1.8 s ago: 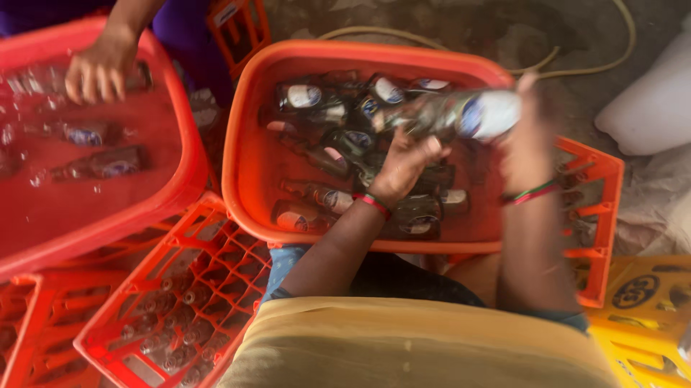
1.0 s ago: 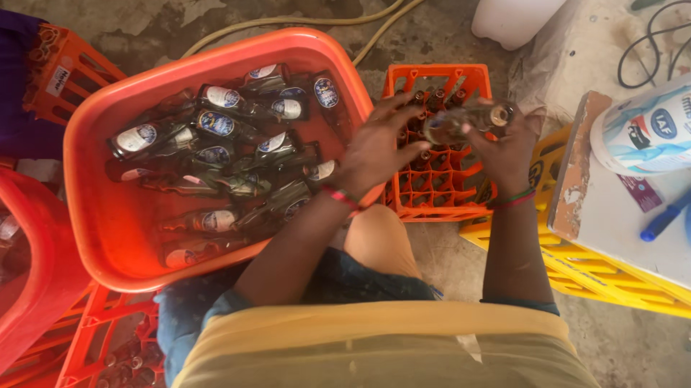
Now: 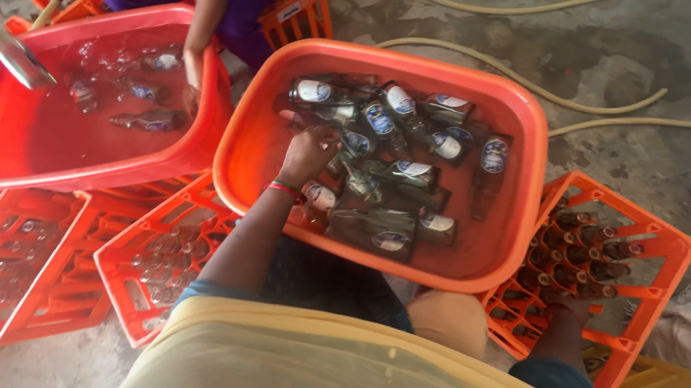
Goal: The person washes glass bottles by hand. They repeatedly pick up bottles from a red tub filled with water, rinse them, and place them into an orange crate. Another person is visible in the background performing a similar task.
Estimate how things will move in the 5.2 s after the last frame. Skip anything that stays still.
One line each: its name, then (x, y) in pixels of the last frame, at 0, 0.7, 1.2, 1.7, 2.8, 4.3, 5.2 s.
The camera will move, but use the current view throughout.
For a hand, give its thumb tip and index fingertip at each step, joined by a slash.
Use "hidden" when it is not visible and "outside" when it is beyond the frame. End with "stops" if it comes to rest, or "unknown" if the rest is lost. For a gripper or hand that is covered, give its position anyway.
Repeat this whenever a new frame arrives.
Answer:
clear glass bottle with blue-white label: (583, 291) (559, 310) stops
glass bottle with red-rimmed mouth: (317, 195) (317, 195) (330, 188) (388, 188) (430, 195) (397, 178) (444, 179)
left hand: (336, 147)/(334, 136) (303, 182)/(301, 171) (335, 170)/(339, 146) (413, 153)/(417, 126) (407, 199)/(404, 176) (377, 136)/(383, 144) (377, 155)/(383, 160)
right hand: (554, 291)/(567, 289) (528, 194)/(538, 185) (395, 181)/(400, 168) (379, 183)/(404, 149) (492, 173)/(487, 175) (445, 180)/(461, 169) (489, 181)/(484, 172)

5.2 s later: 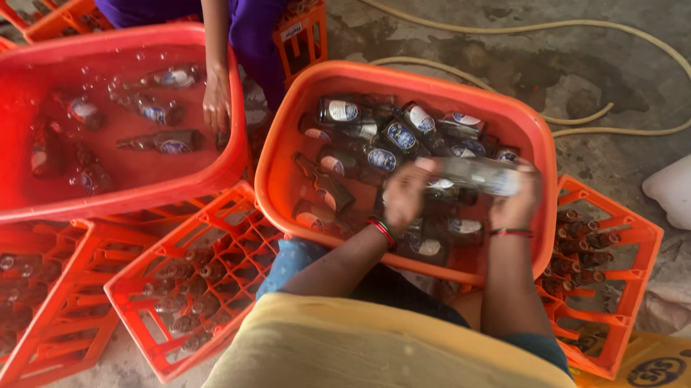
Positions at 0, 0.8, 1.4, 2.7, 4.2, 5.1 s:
glass bottle with red-rimmed mouth: (475, 175) (442, 180) (460, 165) (465, 160) stops
left hand: (406, 156)/(409, 161) (405, 162)/(411, 163) (395, 142)/(399, 144) (395, 148)/(408, 153) (396, 151)/(408, 159) (397, 153)/(412, 161)
right hand: (511, 175)/(504, 167) (491, 180)/(484, 178) (498, 176)/(511, 157) (492, 171)/(535, 148) (492, 174)/(547, 148) (492, 174)/(547, 148)

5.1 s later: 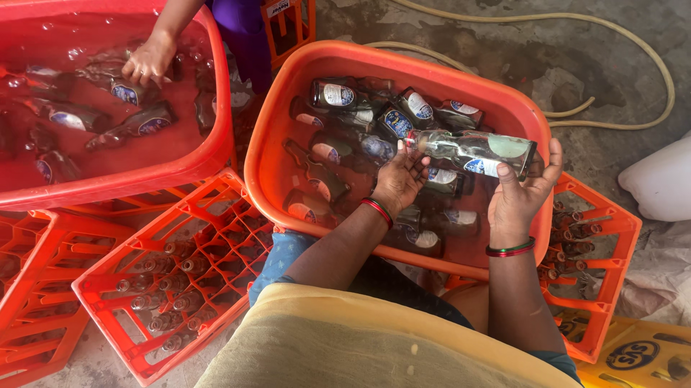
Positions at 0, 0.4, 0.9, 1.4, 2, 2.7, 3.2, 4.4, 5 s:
glass bottle with red-rimmed mouth: (472, 152) (473, 152) (475, 153) (477, 157) (477, 156) (456, 162) (546, 199) (553, 289) (547, 292)
left hand: (401, 142)/(415, 151) (401, 144)/(414, 151) (403, 145)/(417, 154) (408, 153)/(421, 157) (408, 154)/(422, 157) (475, 182)/(474, 156) (534, 222)/(547, 180) (321, 138)/(313, 127) (319, 173)/(305, 153)
right hand: (500, 165)/(555, 141) (502, 164)/(555, 141) (504, 164)/(557, 142) (488, 166)/(554, 144) (488, 165)/(554, 142) (517, 161)/(499, 155) (554, 213)/(591, 195) (542, 254)/(561, 253) (556, 195)/(557, 189)

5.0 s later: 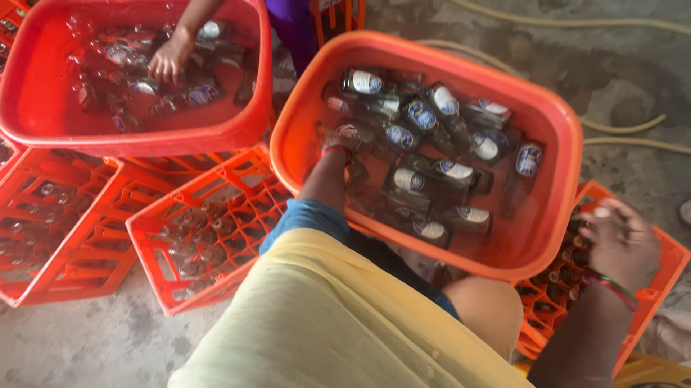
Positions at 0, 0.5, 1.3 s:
greenish glass bottle with label: (354, 167) (350, 155) (454, 156)
left hand: (359, 157)/(348, 136) (361, 135)/(331, 116) (436, 138)/(421, 128)
right hand: (602, 210)/(604, 204) (450, 173)/(450, 166) (498, 166)/(495, 170)

